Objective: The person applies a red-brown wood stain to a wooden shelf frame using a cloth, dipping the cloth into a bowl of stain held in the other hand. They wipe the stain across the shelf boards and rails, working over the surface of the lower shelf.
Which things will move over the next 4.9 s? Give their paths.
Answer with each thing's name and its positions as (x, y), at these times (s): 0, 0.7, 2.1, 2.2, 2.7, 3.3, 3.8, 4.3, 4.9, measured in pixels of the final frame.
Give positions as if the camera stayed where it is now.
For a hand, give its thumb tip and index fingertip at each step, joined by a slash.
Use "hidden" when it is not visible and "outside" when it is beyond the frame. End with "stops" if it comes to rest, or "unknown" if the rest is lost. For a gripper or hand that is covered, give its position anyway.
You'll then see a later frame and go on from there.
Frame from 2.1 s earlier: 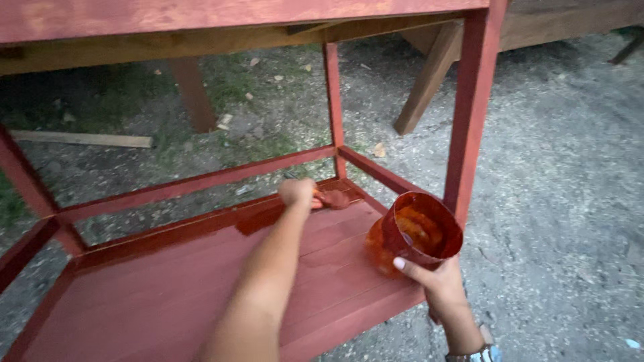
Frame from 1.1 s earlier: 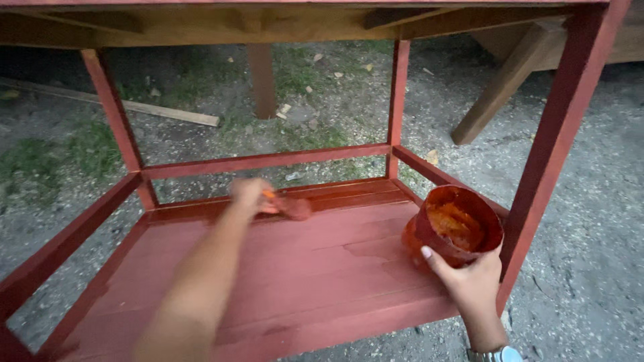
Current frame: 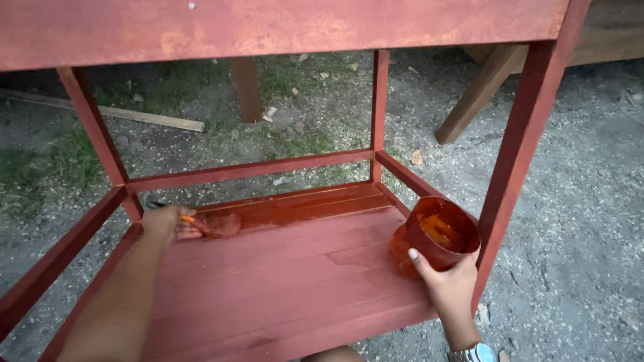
paintbrush with orange and black handle: (199, 222) (370, 196) (247, 227) (210, 231) (205, 228) (218, 221) (231, 211) (222, 212) (238, 208)
red-stained plastic container: (436, 238) (431, 240) (379, 238) (382, 237) (385, 238) (386, 235) (386, 235) (385, 237) (385, 241)
left hand: (191, 209)/(189, 210) (362, 182)/(363, 186) (271, 218)/(270, 220) (245, 225)/(244, 225) (234, 215)/(233, 217) (249, 202)/(249, 205) (225, 192)/(225, 195) (217, 211)/(212, 205) (234, 203)/(230, 197)
right hand: (412, 251)/(456, 228) (406, 254)/(455, 233) (358, 259)/(404, 224) (360, 259)/(407, 225) (364, 257)/(409, 225) (365, 254)/(399, 225) (365, 255)/(409, 222) (365, 257)/(403, 226) (363, 262)/(399, 231)

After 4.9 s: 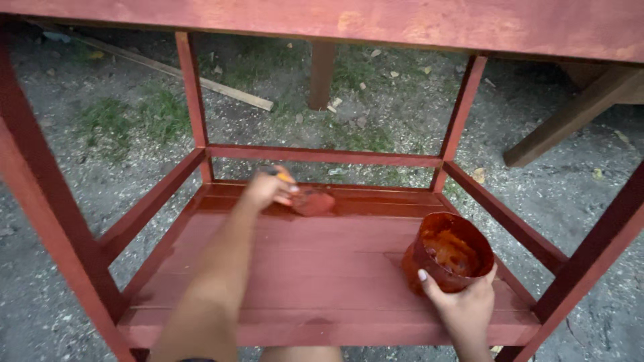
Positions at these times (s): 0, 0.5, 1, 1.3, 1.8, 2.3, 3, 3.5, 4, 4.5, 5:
paintbrush with orange and black handle: (298, 192) (291, 190) (378, 199) (408, 199) (325, 191) (430, 203) (246, 187) (286, 192) (434, 189) (267, 194) (361, 155)
red-stained plastic container: (449, 255) (450, 258) (457, 263) (467, 262) (503, 263) (499, 269) (509, 262) (497, 260) (508, 272) (499, 255) (470, 245)
left hand: (295, 186)/(292, 179) (292, 187)/(291, 180) (381, 193)/(378, 187) (413, 196)/(411, 191) (327, 186)/(323, 180) (429, 183)/(426, 190) (238, 165)/(234, 171) (316, 184)/(316, 184) (439, 174)/(430, 175) (260, 172)/(257, 174) (363, 149)/(350, 148)
right hand: (421, 272)/(466, 248) (423, 274)/(474, 251) (427, 277)/(482, 255) (437, 274)/(498, 259) (472, 272)/(534, 258) (466, 279)/(534, 273) (479, 268)/(536, 255) (465, 270)/(519, 257) (471, 280)/(538, 275) (466, 263)/(535, 259) (442, 266)/(501, 235)

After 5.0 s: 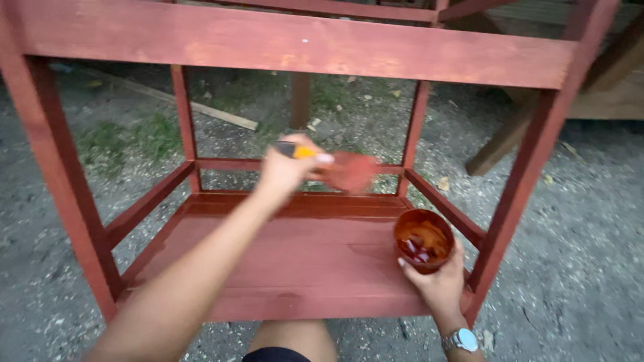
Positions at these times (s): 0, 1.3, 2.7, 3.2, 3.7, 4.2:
paintbrush with orange and black handle: (326, 165) (419, 229) (237, 220) (382, 222) (345, 221) (211, 222)
red-stained plastic container: (424, 240) (434, 245) (451, 257) (449, 265) (452, 256) (447, 248)
left hand: (327, 160)/(317, 159) (422, 215)/(412, 211) (228, 205)/(230, 205) (384, 203)/(379, 206) (344, 205)/(343, 206) (202, 202)/(198, 200)
right hand: (402, 260)/(448, 231) (408, 264)/(461, 230) (425, 264)/(477, 263) (423, 271)/(475, 271) (426, 262)/(482, 261) (424, 254)/(486, 257)

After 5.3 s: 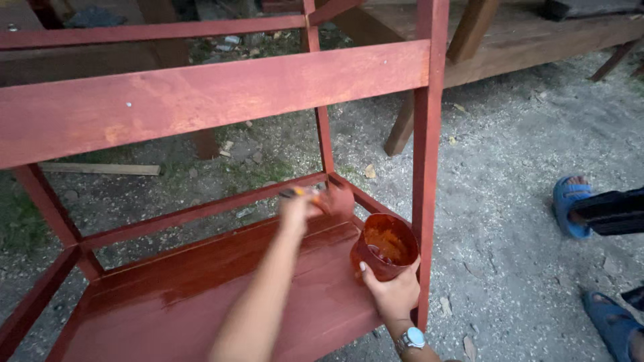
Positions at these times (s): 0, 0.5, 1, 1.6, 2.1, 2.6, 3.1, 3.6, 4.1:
paintbrush with orange and black handle: (320, 199) (358, 234) (366, 271) (367, 259) (328, 240) (270, 238) (337, 224) (287, 238) (160, 273)
red-stained plastic container: (384, 248) (370, 255) (368, 259) (374, 254) (380, 255) (383, 250) (407, 260) (402, 252) (376, 247)
left hand: (315, 188)/(309, 184) (356, 244)/(356, 232) (365, 282)/(371, 279) (365, 268)/(372, 262) (320, 239)/(314, 234) (259, 224)/(261, 225) (327, 210)/(323, 214) (279, 222)/(278, 227) (150, 253)/(155, 261)
right hand: (363, 263)/(408, 246) (350, 273)/(385, 243) (346, 278)/(383, 241) (351, 277)/(393, 240) (354, 271)/(399, 242) (362, 270)/(405, 244) (382, 279)/(406, 257) (380, 269)/(406, 245) (358, 264)/(402, 237)

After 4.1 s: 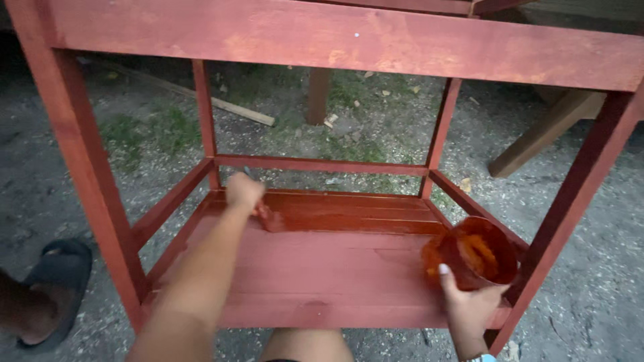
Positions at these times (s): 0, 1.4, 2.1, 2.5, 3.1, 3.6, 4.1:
paintbrush with orange and black handle: (260, 207) (308, 223) (216, 200) (294, 201) (207, 207) (308, 192) (220, 208)
red-stained plastic container: (471, 257) (442, 255) (466, 258) (462, 257) (462, 259) (463, 258) (483, 262)
left hand: (258, 188)/(259, 196) (332, 213)/(332, 214) (225, 198)/(226, 188) (296, 201)/(293, 195) (211, 206)/(216, 199) (310, 186)/(307, 181) (222, 192)/(216, 188)
right hand: (444, 266)/(505, 258) (416, 266)/(467, 250) (438, 268)/(488, 258) (436, 266)/(488, 255) (434, 270)/(487, 259) (435, 269)/(490, 258) (456, 274)/(507, 262)

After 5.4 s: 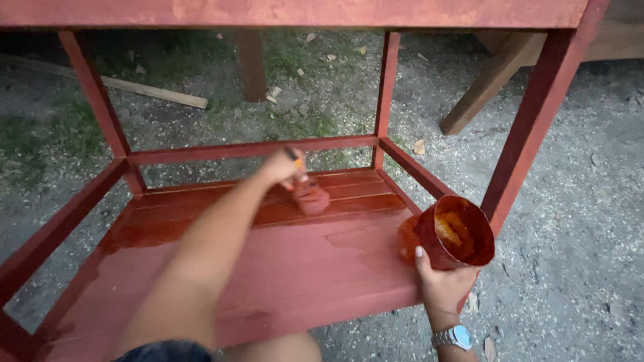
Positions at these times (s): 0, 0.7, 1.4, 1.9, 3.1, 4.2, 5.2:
paintbrush with orange and black handle: (304, 181) (371, 187) (339, 189) (322, 188) (297, 200) (245, 191) (242, 197)
left hand: (310, 179)/(307, 172) (373, 184)/(371, 177) (344, 183)/(340, 176) (327, 182)/(322, 179) (298, 185)/(294, 184) (239, 173)/(238, 173) (272, 186)/(273, 186)
right hand: (418, 249)/(461, 233) (424, 256)/(474, 243) (417, 259)/(459, 246) (416, 251)/(453, 238) (414, 256)/(450, 242) (423, 242)/(473, 229) (425, 268)/(473, 238)

